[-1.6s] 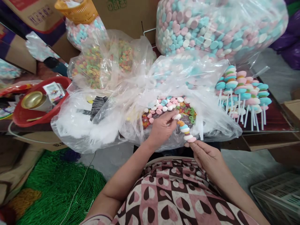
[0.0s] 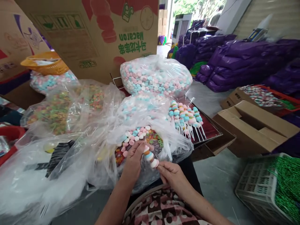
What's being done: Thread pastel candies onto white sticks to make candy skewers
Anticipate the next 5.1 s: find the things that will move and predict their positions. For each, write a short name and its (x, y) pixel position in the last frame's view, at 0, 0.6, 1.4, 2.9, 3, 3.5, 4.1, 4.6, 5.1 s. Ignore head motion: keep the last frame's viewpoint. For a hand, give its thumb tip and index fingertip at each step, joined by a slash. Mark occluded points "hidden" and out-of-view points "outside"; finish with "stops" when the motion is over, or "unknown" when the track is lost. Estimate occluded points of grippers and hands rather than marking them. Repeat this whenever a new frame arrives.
candy skewer with pink, white and blue layers: (150, 157) (199, 113) (192, 120) stops
white marshmallow candy: (146, 149) (196, 103) (189, 114) stops
white skewer stick: hidden hidden hidden (184, 171) (182, 174) (155, 155) (155, 152) (154, 153) (154, 148)
left hand: (145, 143)/(148, 149) (138, 142)/(138, 136) (151, 153)/(156, 150) (126, 154)/(127, 155) (127, 152)/(129, 151) (138, 150)/(140, 145) (136, 146)/(137, 143) (138, 146)/(137, 144) (139, 147)/(140, 147)
right hand: (155, 167)/(156, 175) (201, 122)/(196, 127) (166, 142)/(168, 141) (172, 156)/(177, 164) (169, 162)/(174, 168) (159, 162)/(159, 161) (159, 161)/(157, 161) (159, 162)/(157, 163) (157, 158)/(157, 158)

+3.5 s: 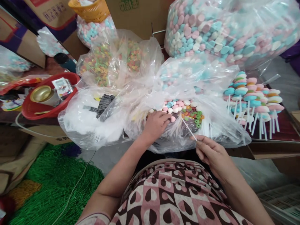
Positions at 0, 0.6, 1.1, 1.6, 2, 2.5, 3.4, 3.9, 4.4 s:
white skewer stick: (189, 130) (189, 127) (188, 128) (191, 123) (195, 114) (194, 118) (187, 126) (190, 124) (187, 128)
pink marshmallow candy: hidden hidden hidden (170, 115) (182, 122) (185, 131) (176, 120) (187, 130) (177, 122)
left hand: (169, 120)/(171, 116) (168, 115)/(168, 113) (169, 116)/(167, 114) (171, 118)/(171, 118) (185, 125)/(186, 125) (180, 129)/(189, 125) (177, 117)/(181, 128) (191, 129)/(190, 136) (180, 119)/(180, 124)
right hand: (194, 139)/(190, 137) (194, 137)/(188, 137) (194, 138)/(188, 138) (193, 134)/(190, 134) (186, 123)/(186, 127) (187, 130)/(183, 129) (192, 137)/(185, 134) (186, 135)/(182, 127) (189, 140)/(181, 138)

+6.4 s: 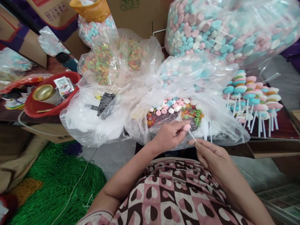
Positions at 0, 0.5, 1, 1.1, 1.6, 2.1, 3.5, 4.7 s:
white skewer stick: (191, 134) (209, 126) (213, 128) (212, 128) (206, 128) (194, 129) (223, 125) (208, 128)
pink marshmallow candy: (187, 128) (209, 128) (213, 129) (212, 129) (206, 130) (196, 133) (222, 127) (208, 130)
orange-green gummy ring: hidden hidden hidden hidden hidden (186, 113) (223, 121) (208, 124)
left hand: (188, 131)/(192, 124) (181, 116)/(184, 115) (186, 113)/(184, 117) (188, 115)/(185, 118) (190, 117)/(187, 118) (189, 114)/(185, 112) (185, 114)/(187, 114) (173, 110)/(172, 109)
right hand: (193, 141)/(189, 144) (207, 134)/(201, 135) (212, 136)/(205, 137) (211, 135)/(204, 137) (205, 136)/(198, 137) (198, 140)/(190, 141) (215, 133)/(209, 132) (206, 136)/(199, 137)

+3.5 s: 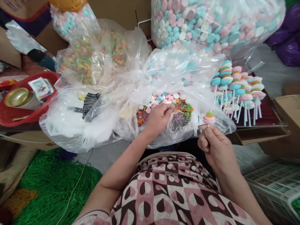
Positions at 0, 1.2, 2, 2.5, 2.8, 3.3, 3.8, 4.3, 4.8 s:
white skewer stick: (210, 119) (196, 122) (177, 105) (160, 108) (166, 103) (168, 104) (175, 108) (177, 125) (178, 126)
pink marshmallow candy: (209, 121) (196, 124) (178, 105) (160, 109) (166, 103) (169, 105) (175, 108) (179, 127) (180, 127)
orange-green gummy ring: (210, 115) (196, 119) (176, 101) (166, 101) (163, 100) (165, 101) (172, 104) (176, 123) (176, 123)
left hand: (173, 110)/(176, 110) (163, 106)/(162, 106) (165, 104)/(165, 105) (145, 103)/(145, 105) (146, 104)/(146, 107) (166, 110)/(168, 111) (168, 112)/(167, 111) (166, 112)/(167, 106) (166, 114)/(169, 108)
right hand: (203, 127)/(198, 127) (195, 131)/(189, 132) (175, 115)/(173, 110) (163, 112)/(162, 109) (165, 109)/(166, 109) (168, 114)/(170, 109) (178, 119)/(173, 116) (184, 136)/(178, 132) (183, 135)/(179, 133)

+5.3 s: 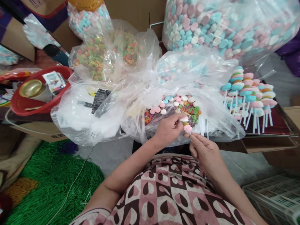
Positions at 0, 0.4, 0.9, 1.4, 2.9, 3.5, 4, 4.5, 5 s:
white skewer stick: (187, 128) (199, 122) (213, 125) (210, 126) (190, 127) (192, 127) stops
pink marshmallow candy: (188, 129) (199, 128) (213, 132) (210, 132) (192, 132) stops
orange-green gummy ring: (186, 124) (199, 123) (213, 126) (210, 127) (190, 127) (192, 128) stops
white and pink marshmallow candy: (184, 119) (198, 118) (213, 120) (209, 121) (188, 122) (192, 124) (194, 124) (194, 124) (191, 124)
red gummy ring: hidden hidden hidden hidden (185, 115) (191, 118) (193, 118) (192, 117) (190, 118)
left hand: (180, 123)/(186, 117) (169, 110)/(174, 104) (184, 110)/(182, 108) (183, 110)/(183, 111) (186, 110)/(183, 111) (191, 116)/(188, 118) (163, 106)/(165, 106) (159, 109)/(160, 106) (160, 112)/(163, 113)
right hand: (189, 134)/(184, 136) (199, 131)/(195, 135) (212, 135)/(206, 137) (209, 136)/(203, 138) (193, 136)/(186, 138) (190, 136)/(186, 137) (194, 136)/(193, 140) stops

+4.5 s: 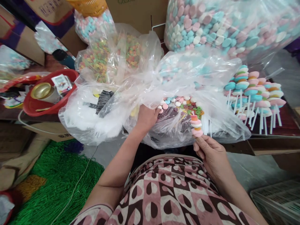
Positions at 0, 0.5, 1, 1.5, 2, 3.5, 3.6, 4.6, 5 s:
white skewer stick: (196, 127) (195, 127) (194, 127) (194, 127) (193, 128) (188, 126) (187, 125) (201, 117) (274, 94)
pink marshmallow candy: (198, 133) (196, 133) (196, 132) (195, 133) (194, 134) (192, 131) (190, 130) (208, 124) (278, 100)
orange-green gummy ring: (197, 129) (195, 129) (195, 129) (194, 129) (194, 130) (189, 126) (187, 125) (203, 119) hidden
white and pink marshmallow candy: (196, 124) (194, 124) (193, 124) (193, 124) (192, 125) (186, 121) (185, 120) (200, 113) (277, 91)
red gummy ring: (194, 117) (192, 118) (191, 118) (191, 118) (190, 120) (183, 117) (183, 117) (197, 109) hidden
pink marshmallow candy: hidden hidden hidden (167, 108) (168, 108) (180, 114) (182, 113) (194, 105) (277, 83)
left hand: (160, 109)/(162, 107) (162, 112)/(165, 113) (162, 110)/(161, 110) (164, 108)/(166, 110) (167, 108)/(167, 109) (179, 116)/(184, 112) (179, 116)/(186, 110) (183, 104)/(185, 103) (177, 108)/(177, 106)
right hand: (196, 136)/(195, 141) (194, 136)/(193, 140) (194, 137)/(193, 140) (194, 137)/(193, 139) (193, 137)/(192, 141) (193, 136)/(186, 137) (191, 135)/(184, 135) (217, 130)/(203, 135) (280, 104)/(262, 108)

